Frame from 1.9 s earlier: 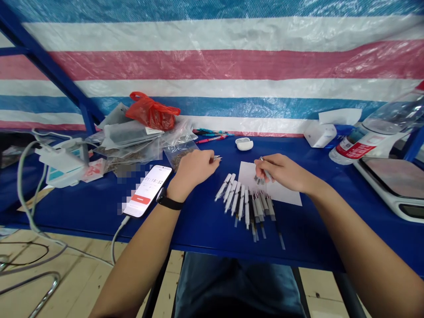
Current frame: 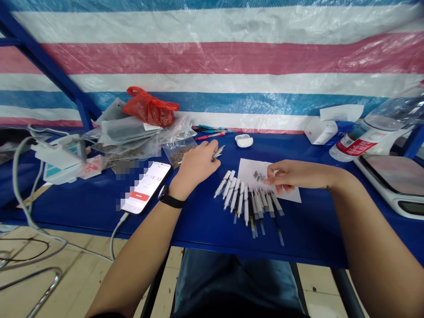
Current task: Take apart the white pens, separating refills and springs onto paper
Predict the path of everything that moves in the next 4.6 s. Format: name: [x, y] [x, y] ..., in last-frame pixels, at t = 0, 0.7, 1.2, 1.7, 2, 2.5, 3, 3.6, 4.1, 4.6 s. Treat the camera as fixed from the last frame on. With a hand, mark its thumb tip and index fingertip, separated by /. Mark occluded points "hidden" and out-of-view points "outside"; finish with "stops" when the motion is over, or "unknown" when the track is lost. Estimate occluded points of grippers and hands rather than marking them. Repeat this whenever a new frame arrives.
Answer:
white pen: [218, 153] [251, 153] [255, 152] [256, 153] [257, 154] [254, 153] [248, 157] [248, 158] [236, 152] [235, 157]
black pen refill: hidden hidden hidden hidden hidden hidden [262, 148] [262, 150] [251, 142] [253, 146]
gray pen grip tip: hidden hidden hidden hidden hidden hidden [280, 132] [278, 142] [269, 156] [266, 160]
left hand: [211, 159]/[214, 154] [248, 159]/[245, 165] [256, 153]/[257, 165] [257, 155]/[252, 162] [258, 157]/[255, 163] [255, 155]/[251, 161] [255, 156]/[259, 162] [256, 157]/[259, 164] [241, 152]/[244, 157] [243, 155]/[245, 160]
right hand: [261, 184]/[276, 184] [257, 137]/[265, 163] [261, 138]/[268, 150] [262, 139]/[264, 131] [262, 141]/[264, 132] [258, 145]/[261, 133] [272, 133]/[275, 129] [272, 134]/[275, 144] [253, 164]/[271, 170] [250, 167]/[267, 172]

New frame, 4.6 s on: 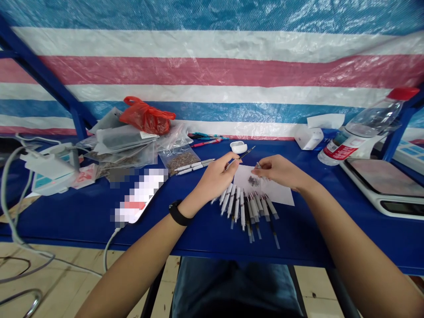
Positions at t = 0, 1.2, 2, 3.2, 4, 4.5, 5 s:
white pen: [231, 163] [218, 189] [216, 195] [216, 195] hidden hidden hidden
white pen: [193, 165] [193, 165] [193, 165] [225, 155] [249, 162] [244, 162] [244, 164]
black pen refill: [246, 153] [251, 204] hidden hidden hidden hidden hidden
gray pen grip tip: [259, 166] [255, 178] [276, 191] [276, 208] stops
left hand: [238, 161]/[240, 166] [223, 174]/[224, 173] [227, 172]/[223, 173] [216, 162]/[220, 157] [250, 164]/[252, 174] [248, 165]/[240, 171] [248, 165]/[242, 170]
right hand: [245, 173]/[261, 177] [247, 191]/[252, 193] [266, 201]/[274, 194] [246, 162]/[266, 175] [252, 146]/[261, 165] [251, 156]/[252, 148] [251, 156]/[255, 144]

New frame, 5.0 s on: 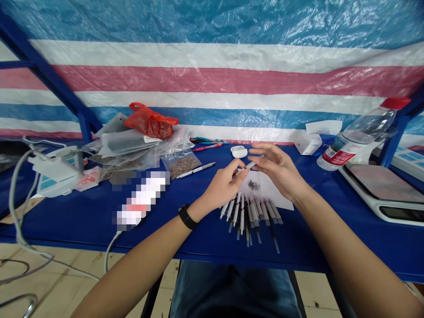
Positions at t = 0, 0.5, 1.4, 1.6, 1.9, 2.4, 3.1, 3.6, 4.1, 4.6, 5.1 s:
white pen: [243, 170] [242, 168] [240, 166] [236, 170] [236, 170] [231, 168] [231, 170] [233, 173] [227, 171] [220, 189] [217, 189]
black pen refill: hidden hidden hidden [249, 163] [253, 160] [246, 158] [246, 159] [247, 163] [255, 187] [249, 209] hidden
gray pen grip tip: hidden hidden hidden [263, 152] [272, 155] [267, 167] [256, 176] [261, 168] [272, 174] [258, 186] [255, 188]
left hand: [248, 171]/[242, 175] [247, 170]/[242, 175] [246, 168]/[243, 175] [246, 168]/[245, 175] [246, 168]/[245, 176] [239, 167]/[239, 173] [241, 167]/[239, 175] [242, 170]/[241, 176] [230, 167]/[231, 170] [230, 175]/[226, 182] [225, 176]/[220, 182]
right hand: [250, 161]/[254, 150] [250, 163]/[253, 149] [255, 159]/[258, 147] [265, 150]/[269, 143] [270, 144]/[273, 148] [256, 158]/[262, 163] [245, 181]/[250, 186] [249, 158]/[253, 162] [255, 172]/[259, 172] [246, 197]/[250, 200] [248, 201]/[247, 195]

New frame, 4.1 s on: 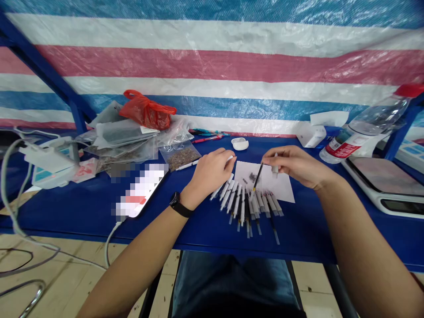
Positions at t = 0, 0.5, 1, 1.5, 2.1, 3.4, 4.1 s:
white pen: [229, 162] [222, 180] [218, 181] [216, 178] stops
white pen: [189, 164] [189, 164] [189, 164] [189, 164] hidden [209, 159] [222, 152]
black pen refill: [257, 178] [250, 201] hidden hidden hidden hidden hidden
gray pen grip tip: [275, 166] [260, 178] [257, 180] [258, 181] [276, 176] [265, 170] hidden
left hand: [231, 159]/[232, 162] [231, 166]/[227, 174] [226, 168]/[220, 174] [222, 165]/[219, 170] [207, 164]/[210, 157] [204, 165]/[206, 160] [215, 158]/[221, 152]
right hand: [257, 163]/[261, 164] [247, 189]/[251, 192] [249, 193]/[248, 187] [248, 194]/[254, 192] [265, 183]/[274, 178] [261, 176]/[262, 176] [255, 154]/[262, 164]

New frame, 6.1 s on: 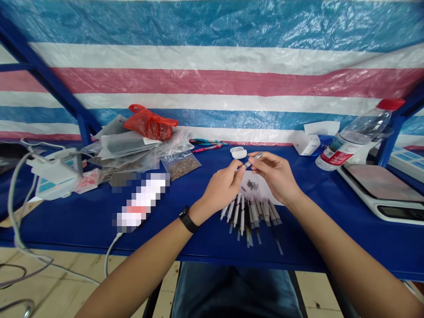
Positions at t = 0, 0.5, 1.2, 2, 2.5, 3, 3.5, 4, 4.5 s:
white pen: [242, 168] [244, 169] [242, 168] [238, 170] [239, 171] [234, 169] [235, 171] [236, 173] [222, 168]
black pen refill: hidden hidden hidden [252, 162] [251, 163] [245, 161] [246, 163] [250, 165] [255, 180]
gray pen grip tip: hidden hidden hidden [276, 148] [261, 164] [260, 174] [261, 170] [259, 166] [267, 172]
left hand: [243, 169]/[242, 176] [246, 171]/[245, 172] [245, 170]/[243, 173] [241, 169]/[244, 170] [242, 170]/[244, 171] [235, 169]/[237, 172] [238, 171]/[239, 173] [242, 172]/[244, 172] [224, 166]/[227, 168]
right hand: [249, 161]/[254, 167] [249, 161]/[250, 150] [249, 160]/[252, 149] [273, 144]/[282, 141] [255, 156]/[261, 160] [246, 180]/[250, 184] [248, 168]/[250, 172] [247, 161]/[254, 166] [255, 168]/[263, 170]

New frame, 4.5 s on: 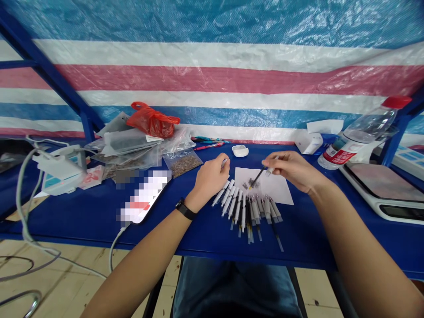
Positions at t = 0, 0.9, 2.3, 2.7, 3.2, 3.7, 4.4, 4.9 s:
black pen refill: [256, 178] [253, 218] hidden hidden hidden hidden hidden hidden
gray pen grip tip: [269, 170] [258, 186] [257, 166] [258, 164] [268, 160] stops
left hand: [226, 163]/[228, 165] [220, 166]/[221, 168] [250, 176]/[245, 176] [251, 183]/[244, 182] [263, 215]/[255, 208] [245, 222]/[244, 226] [253, 225]/[248, 230] [253, 231]/[253, 241]
right hand: [256, 165]/[265, 168] [247, 198]/[251, 198] [246, 172]/[256, 168] [249, 164]/[260, 162] [261, 149]/[273, 155] stops

